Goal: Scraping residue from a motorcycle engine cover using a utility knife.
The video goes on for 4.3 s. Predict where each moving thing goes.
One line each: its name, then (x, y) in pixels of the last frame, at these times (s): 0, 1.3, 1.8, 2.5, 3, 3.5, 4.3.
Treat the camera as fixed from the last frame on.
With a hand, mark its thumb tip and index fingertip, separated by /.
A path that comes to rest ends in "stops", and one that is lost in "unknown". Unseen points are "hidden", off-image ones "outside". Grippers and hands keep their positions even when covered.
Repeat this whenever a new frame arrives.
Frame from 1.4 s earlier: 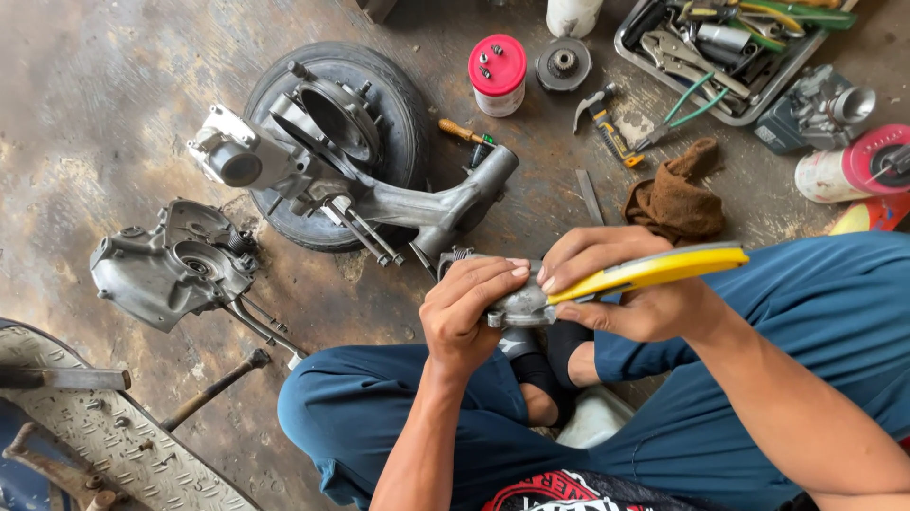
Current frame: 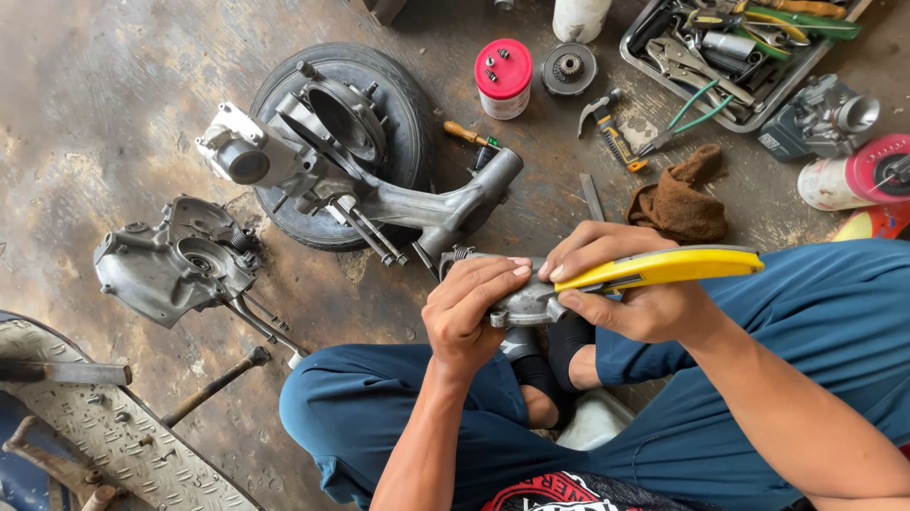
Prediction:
yellow utility knife: (657, 268) (668, 227) (711, 194) (739, 226) (700, 258) (704, 256) (649, 323)
round metal engine cover: (522, 299) (545, 280) (593, 294) (532, 266) (512, 259) (516, 259) (507, 257)
left hand: (507, 271)/(535, 274) (502, 275)/(526, 259) (555, 329)/(567, 244) (523, 274)/(502, 245) (500, 266)/(477, 246) (499, 265)/(488, 248) (483, 259)/(481, 251)
right hand: (561, 302)/(559, 289) (602, 212)/(595, 200) (653, 172)/(644, 158) (654, 205)/(654, 185) (604, 250)/(611, 229) (611, 250)/(624, 228) (570, 289)/(585, 269)

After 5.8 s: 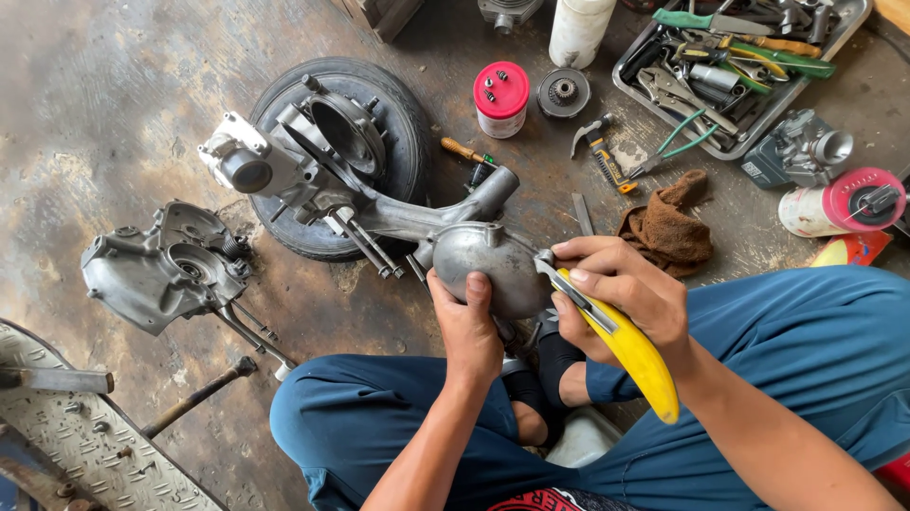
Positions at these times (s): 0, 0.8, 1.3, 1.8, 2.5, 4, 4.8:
yellow utility knife: (623, 338) (635, 339) (632, 343) (623, 334) (665, 313) (623, 331) (666, 331)
round metal engine cover: (492, 270) (499, 274) (497, 273) (493, 274) (501, 270) (495, 269) (514, 292)
left hand: (476, 269)/(466, 261) (486, 273)/(473, 264) (474, 268)/(475, 262) (471, 268)/(471, 262) (482, 272)/(474, 262) (481, 270)/(468, 259) (474, 293)/(500, 257)
right hand: (553, 292)/(565, 274) (561, 294)/(574, 279) (557, 294)/(567, 282) (551, 291)/(566, 279) (595, 279)/(609, 260) (555, 287)/(572, 276) (620, 286)/(625, 257)

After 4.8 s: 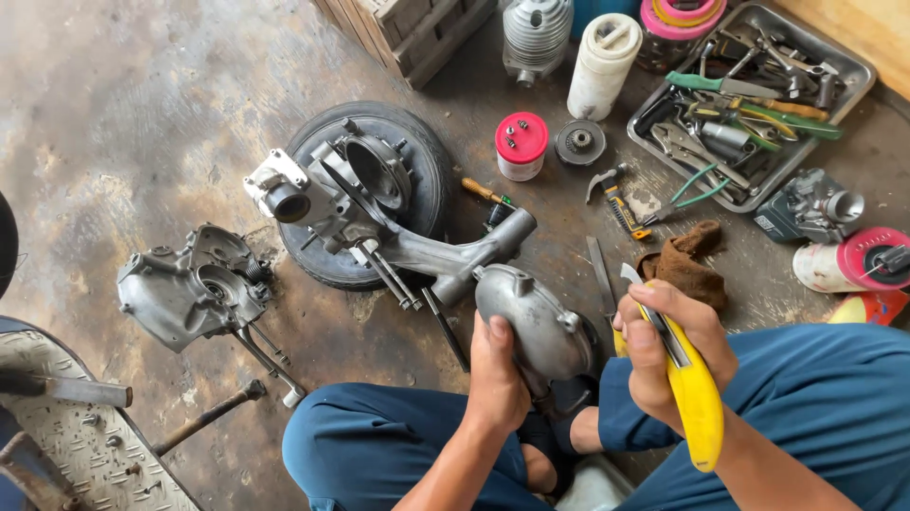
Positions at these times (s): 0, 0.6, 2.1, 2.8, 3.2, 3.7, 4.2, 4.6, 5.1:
yellow utility knife: (684, 369) (685, 367) (648, 377) stops
round metal engine cover: (533, 322) (518, 310) (514, 305) stops
left hand: (496, 321)/(519, 287) (504, 321)/(487, 295) (498, 304)/(493, 295) (501, 306)/(491, 295) (497, 305)/(490, 297) (496, 304)/(490, 293) stops
right hand: (638, 323)/(644, 294) (628, 330)/(639, 291) (573, 329)/(579, 310) (578, 325)/(582, 309) (572, 329)/(577, 311) (566, 326)/(576, 309) stops

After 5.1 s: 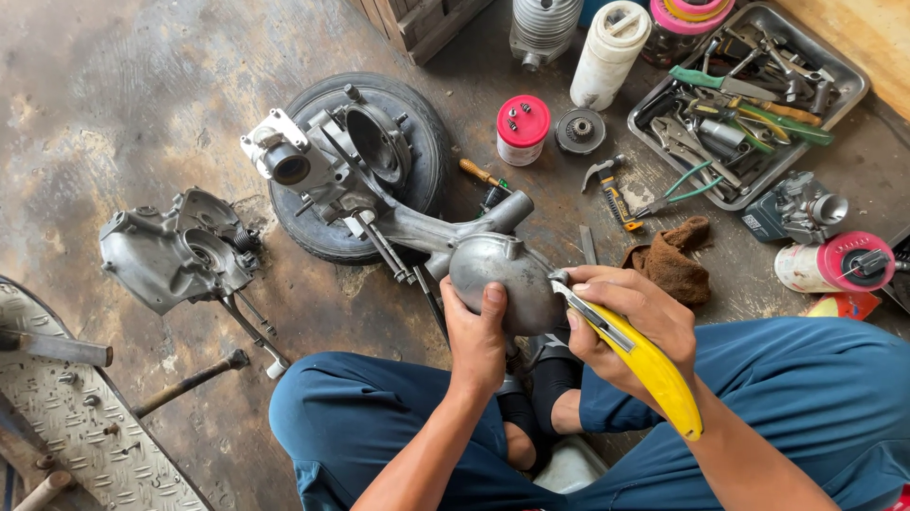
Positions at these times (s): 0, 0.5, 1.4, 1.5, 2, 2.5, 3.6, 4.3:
yellow utility knife: (641, 356) (651, 356) (644, 350) (650, 356) (647, 362) (674, 375) (651, 366) (657, 351)
round metal engine cover: (508, 284) (506, 283) (507, 282) (506, 284) (510, 285) (519, 300) (507, 286) (502, 285)
left hand: (496, 284)/(478, 274) (506, 285)/(473, 266) (499, 282)/(476, 267) (499, 283)/(476, 267) (495, 282)/(483, 271) (486, 298)/(509, 273) (497, 293)/(475, 274) (509, 285)/(463, 270)
right hand: (564, 305)/(575, 289) (575, 303)/(580, 289) (571, 303)/(578, 288) (572, 303)/(578, 290) (569, 305)/(573, 292) (601, 339)/(619, 306) (577, 323)/(581, 295) (582, 299)/(584, 287)

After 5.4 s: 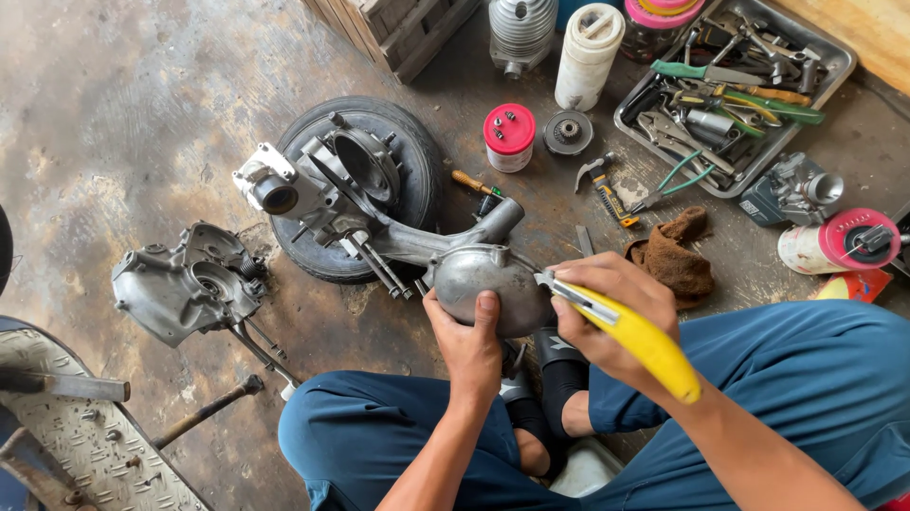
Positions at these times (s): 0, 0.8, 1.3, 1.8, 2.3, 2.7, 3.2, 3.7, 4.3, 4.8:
yellow utility knife: (628, 331) (669, 345) (674, 308) (688, 310) (662, 312) (681, 263) (672, 261) (674, 261) (665, 263) (660, 264)
round metal engine cover: (492, 291) (499, 294) (510, 288) (525, 291) (539, 295) (526, 276) (522, 273) stops
left hand: (491, 289)/(461, 284) (485, 307)/(464, 281) (503, 300)/(468, 273) (523, 313)/(483, 274) (524, 309)/(506, 267) (485, 286)/(485, 261) (470, 280)/(484, 261) stops
right hand: (559, 297)/(561, 281) (584, 319)/(592, 288) (601, 279)/(607, 261) (609, 280)/(616, 253) (588, 286)/(606, 261) (612, 255)/(626, 230) (603, 254)/(616, 230) (604, 253)/(614, 227) (595, 256)/(609, 229) (591, 259)/(605, 233)

